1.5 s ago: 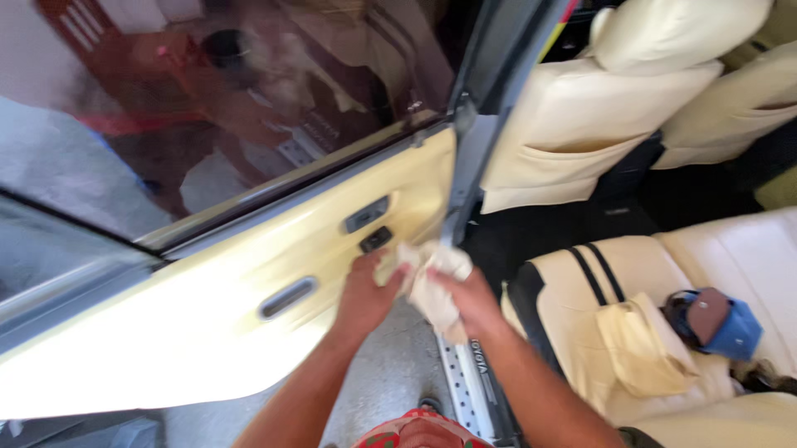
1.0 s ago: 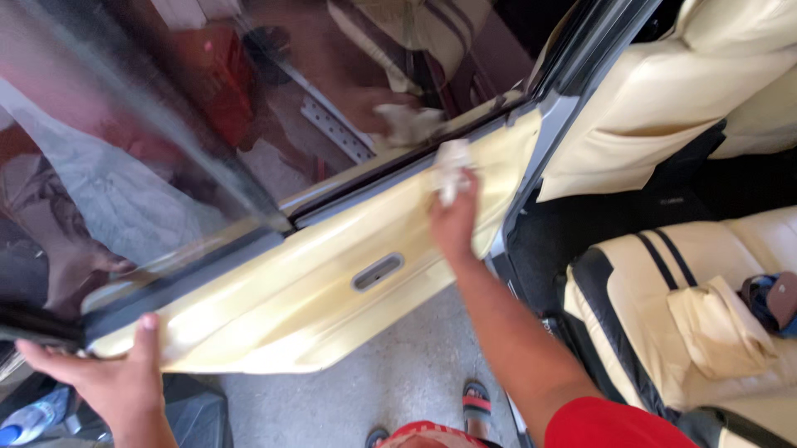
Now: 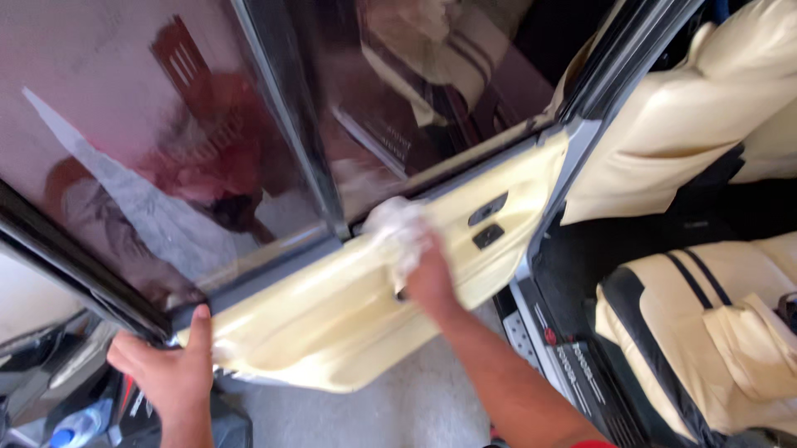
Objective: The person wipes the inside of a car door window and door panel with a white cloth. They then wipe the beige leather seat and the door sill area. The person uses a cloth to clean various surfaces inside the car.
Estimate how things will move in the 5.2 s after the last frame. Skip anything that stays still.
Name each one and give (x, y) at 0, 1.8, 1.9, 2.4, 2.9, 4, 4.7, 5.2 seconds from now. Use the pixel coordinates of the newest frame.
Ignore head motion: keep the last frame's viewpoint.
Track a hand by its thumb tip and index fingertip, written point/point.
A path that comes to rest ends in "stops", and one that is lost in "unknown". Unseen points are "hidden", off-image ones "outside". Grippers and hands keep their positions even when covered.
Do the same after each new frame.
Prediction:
white cloth: (396, 231) outside outside outside outside outside (598, 11) (425, 107)
car door with tinted window and beige panel: (367, 212) (401, 183) (401, 184) (392, 185) (355, 180) (356, 189) (371, 186) (371, 196)
left hand: (206, 319)/(140, 328) outside outside outside outside outside outside outside
right hand: (406, 257)/(410, 225) outside outside (338, 26)/outside outside outside outside (429, 102)/(460, 78)

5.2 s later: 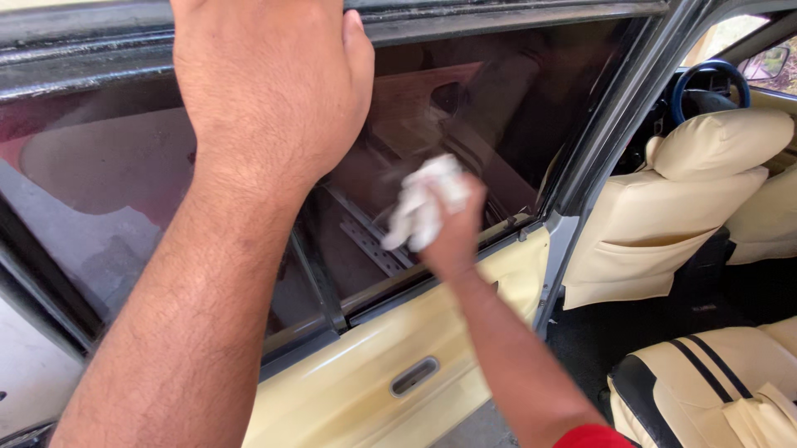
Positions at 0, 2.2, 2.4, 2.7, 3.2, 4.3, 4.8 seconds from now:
white cloth: (423, 202) (463, 257) (395, 285) (371, 220) (361, 305) (240, 198) (213, 395)
car door with tinted window and beige panel: (374, 280) (400, 271) (373, 271) (364, 281) (357, 272) (334, 279) (332, 275)
left hand: (346, 18)/(313, 12) (206, 170)/(152, 115) (89, 340)/outside (139, 342)/(93, 334) (135, 345)/(106, 338) (108, 353)/(110, 329) (105, 350)/(123, 327)
right hand: (427, 197)/(453, 179) (448, 267)/(472, 253) (385, 296)/(407, 272) (366, 211)/(383, 180) (354, 318)/(354, 284) (242, 209)/(237, 189) (216, 410)/(190, 396)

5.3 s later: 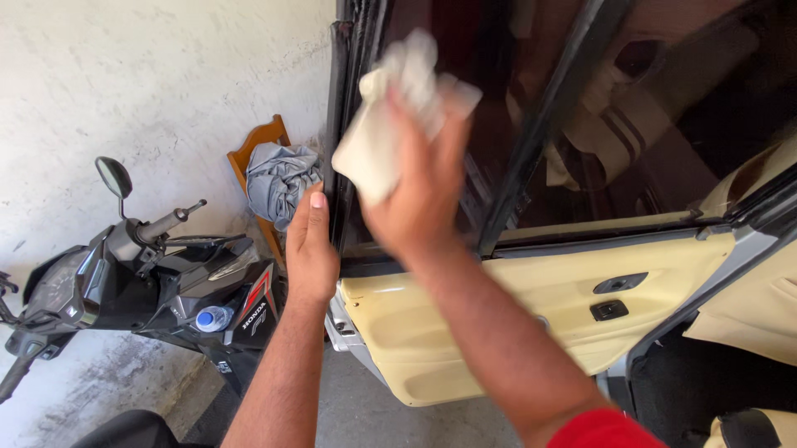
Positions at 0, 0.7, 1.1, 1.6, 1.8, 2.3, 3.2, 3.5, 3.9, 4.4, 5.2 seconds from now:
white cloth: (389, 124) (402, 66) (379, 232) (436, 251) (431, 237) (370, 204) (359, 291) (474, 235) (440, 149) (387, 34) (642, 35)
car door with tinted window and beige panel: (513, 209) (507, 209) (510, 211) (507, 208) (517, 206) (524, 212) (517, 215) (520, 205) (525, 210) (528, 212) (538, 220)
left hand: (317, 196)/(334, 180) (318, 196)/(336, 184) (317, 193)/(334, 183) (320, 194)/(335, 186) (320, 196)/(334, 186) (321, 198)/(338, 187) (320, 194)/(339, 186) (318, 194)/(335, 191) (313, 203)/(331, 195) (314, 202)/(332, 198) (494, 286)/(495, 254)
right hand: (369, 159)/(391, 113) (423, 95)/(434, 46) (392, 228)/(381, 209) (446, 261)/(431, 236) (438, 248)/(430, 222) (365, 230)/(363, 199) (382, 302)/(366, 275) (470, 241)/(471, 218) (440, 184)/(437, 149) (417, 71)/(419, 26) (606, 62)/outside

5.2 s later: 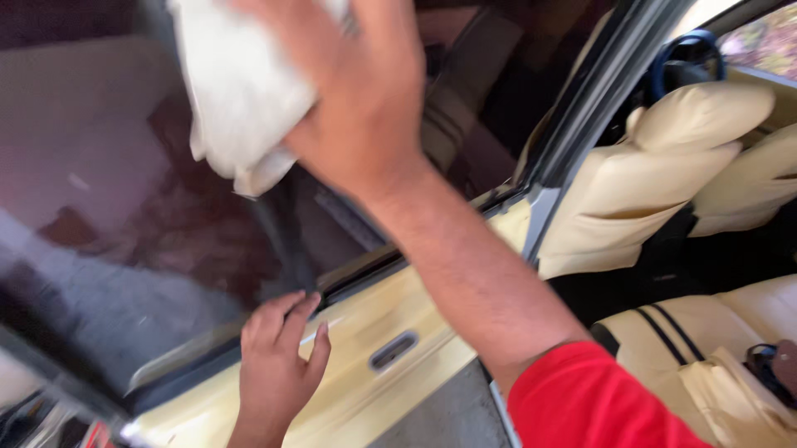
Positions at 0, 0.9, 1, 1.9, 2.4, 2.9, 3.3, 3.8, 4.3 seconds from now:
white cloth: (247, 93) (351, 162) (365, 249) (405, 215) (427, 214) (501, 84) (468, 215) (455, 181) (472, 78)
car door with tinted window and beige panel: (336, 249) (357, 241) (347, 243) (331, 251) (333, 251) (340, 255) stops
left hand: (320, 330)/(307, 300) (340, 322)/(325, 312) (340, 321)/(325, 312) (341, 318)/(321, 302) (341, 318)/(320, 303) (410, 296)/(392, 270) (408, 295)/(392, 269) (407, 294)/(392, 269) (391, 302)/(377, 281)
right hand: (246, 120)/(235, 58) (359, 186)/(357, 161) (387, 254)/(364, 238) (409, 226)/(404, 203) (422, 216)/(433, 190) (529, 58)/(548, 34) (471, 221)/(465, 200) (458, 204)/(452, 178) (478, 53)/(499, 31)

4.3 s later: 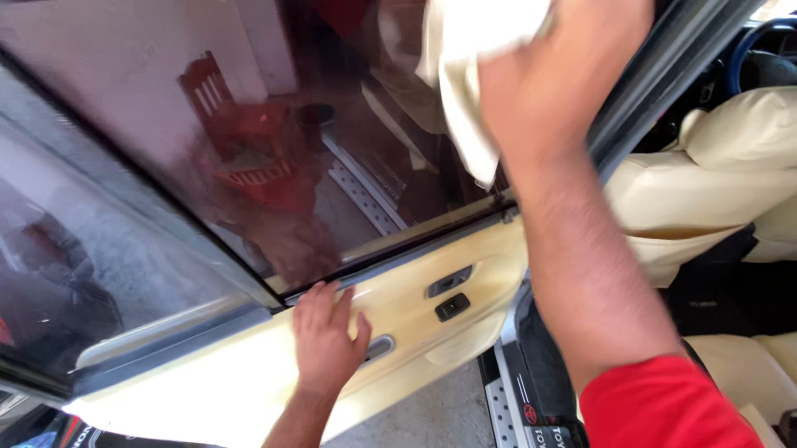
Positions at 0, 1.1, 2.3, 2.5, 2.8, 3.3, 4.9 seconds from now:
white cloth: (473, 62) (302, 292) (449, 233) (351, 272) (471, 229) (523, 185) (523, 193)
left hand: (360, 314)/(348, 288) (290, 340)/(274, 310) (304, 347)/(290, 320) (336, 339)/(325, 314) (375, 315)/(367, 288) (385, 302)/(372, 277) (375, 317)/(361, 287)
right hand: (484, 28)/outside (310, 299)/(286, 270) (426, 248)/(450, 232) (351, 293)/(358, 268) (486, 212)/(492, 193) (518, 187)/(529, 173) (533, 194)/(554, 166)

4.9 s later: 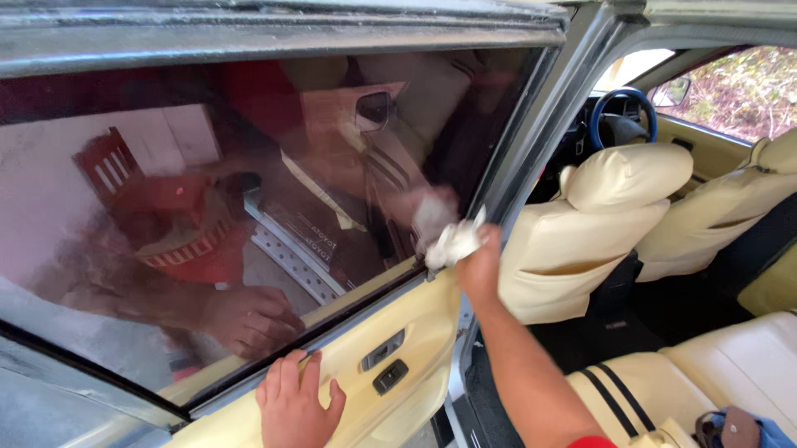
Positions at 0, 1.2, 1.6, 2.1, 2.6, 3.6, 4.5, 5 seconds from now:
white cloth: (455, 243) (545, 62) (228, 94) (359, 62) (456, 72) outside outside outside
car door with tinted window and beige panel: (249, 330) (243, 317) (263, 335) (266, 331) (203, 367) (200, 344) (183, 345) (179, 359)
left hand: (333, 381)/(316, 352) (254, 307)/(234, 287) outside outside outside outside outside outside
right hand: (463, 243)/(476, 218) (546, 24)/outside (297, 73)/outside (393, 48)/outside (454, 30)/outside outside outside outside

